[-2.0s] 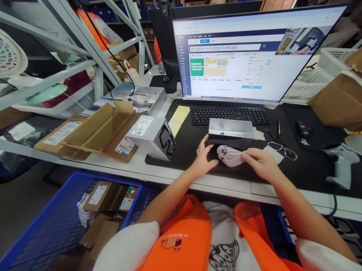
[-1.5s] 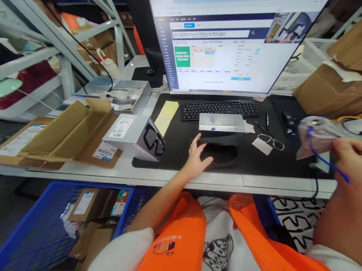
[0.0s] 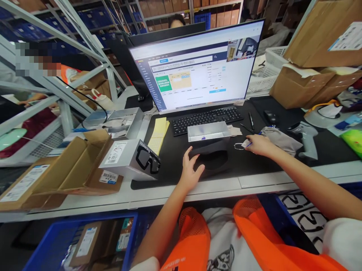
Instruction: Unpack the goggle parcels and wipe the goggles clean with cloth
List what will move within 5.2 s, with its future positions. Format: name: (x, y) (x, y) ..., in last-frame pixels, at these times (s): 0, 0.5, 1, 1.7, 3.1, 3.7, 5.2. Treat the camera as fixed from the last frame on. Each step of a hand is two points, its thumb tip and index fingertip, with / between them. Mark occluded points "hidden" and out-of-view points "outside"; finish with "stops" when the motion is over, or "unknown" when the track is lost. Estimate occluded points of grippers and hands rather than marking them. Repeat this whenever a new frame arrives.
grey drawstring pouch: (283, 140) (283, 140) (283, 140) (283, 140) (283, 140) (283, 140) (228, 141)
black goggle case: (210, 157) (208, 157) (209, 158) (204, 160) (202, 152) (211, 125) (219, 120)
silver inner box: (208, 132) (208, 132) (208, 132) (208, 132) (215, 129) (209, 147) hidden
clear lens insert with small packet: (243, 145) (245, 136) (238, 130) (208, 159) hidden hidden hidden
left hand: (203, 164)/(200, 156) (203, 165)/(201, 156) (203, 164)/(202, 156) (205, 163)/(202, 154) (194, 171)/(186, 168) (202, 138)/(192, 135) (226, 127)/(223, 121)
right hand: (246, 147)/(246, 139) (246, 139)/(251, 136) (238, 127)/(239, 122) (210, 154)/(212, 152) (227, 141)/(225, 139) (231, 143)/(227, 143) (226, 126)/(226, 116)

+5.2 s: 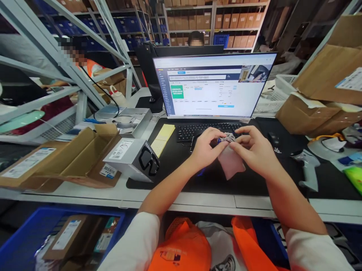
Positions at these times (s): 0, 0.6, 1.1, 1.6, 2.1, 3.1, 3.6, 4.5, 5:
grey drawstring pouch: (230, 157) (222, 161) (214, 149) (215, 151) (226, 125) hidden hidden hidden hidden
pink goggles with mirrored lens: hidden hidden hidden hidden (257, 112) (235, 131) (228, 131) (226, 138) (223, 129)
left hand: (231, 144)/(229, 137) (217, 146)/(212, 151) (214, 142)/(212, 144) (214, 138)/(215, 136) (207, 135)/(212, 124) (227, 146)/(223, 123) (221, 139)/(218, 133) (216, 123)/(220, 137) (221, 135)/(216, 134)
right hand: (231, 143)/(232, 133) (232, 146)/(235, 151) (231, 144)/(228, 146) (231, 147)/(226, 148) (274, 112)/(271, 111) (260, 126)/(257, 123) (237, 129)/(238, 136) (252, 122)/(243, 123) (268, 108)/(254, 119)

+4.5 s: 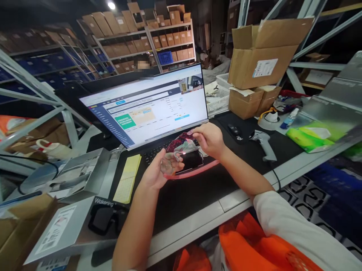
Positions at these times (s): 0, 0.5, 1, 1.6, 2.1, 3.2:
pink goggles with mirrored lens: (181, 157) (176, 148) (149, 149) (137, 148) (132, 142) (141, 146)
white cleaning cloth: (205, 152) (205, 152) (205, 152) (207, 149) hidden (213, 144)
left hand: (166, 146)/(177, 156) (178, 154)/(175, 153) (152, 150)/(148, 139) (143, 153)/(134, 141) (142, 153)/(132, 140) (146, 154)/(138, 140)
right hand: (193, 135)/(191, 136) (202, 117)/(201, 127) (199, 123)/(197, 127) (210, 148)/(214, 149) (330, 188)/(342, 190) (222, 173)/(225, 172)

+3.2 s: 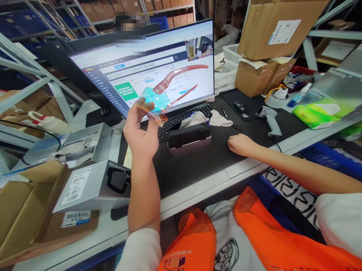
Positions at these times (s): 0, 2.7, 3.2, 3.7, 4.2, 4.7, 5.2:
pink goggles with mirrored lens: (153, 105) (164, 112) (162, 109) (176, 115) (166, 118) (182, 124) hidden
white cleaning cloth: (219, 119) hidden hidden (318, 144) (248, 122) (191, 115) (189, 136)
left hand: (159, 113)/(148, 100) (154, 118)/(148, 100) (149, 117)/(147, 103) (163, 120)/(163, 106) (153, 124)/(151, 107) (171, 127)/(174, 110) (181, 129)/(183, 104)

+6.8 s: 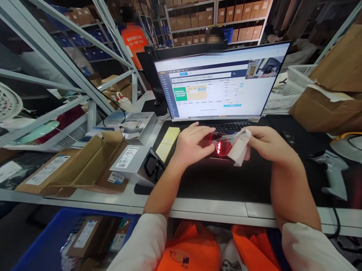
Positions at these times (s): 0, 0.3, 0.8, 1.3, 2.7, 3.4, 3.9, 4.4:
pink goggles with mirrored lens: (221, 144) (214, 132) (229, 129) (232, 128) (225, 138) (223, 146) (229, 152) hidden
white cleaning cloth: (240, 146) (233, 131) (221, 137) (227, 138) (239, 137) (237, 149) (236, 159) (226, 165)
left hand: (211, 141)/(215, 132) (203, 133)/(204, 125) (213, 135)/(212, 129) (216, 135)/(215, 129) (223, 140)/(226, 128) (224, 145)/(227, 135) (229, 156)/(233, 141) unknown
right hand: (238, 136)/(242, 147) (240, 125)/(232, 121) (218, 138)/(213, 135) (228, 132)/(219, 130) (248, 119)/(225, 126) unknown

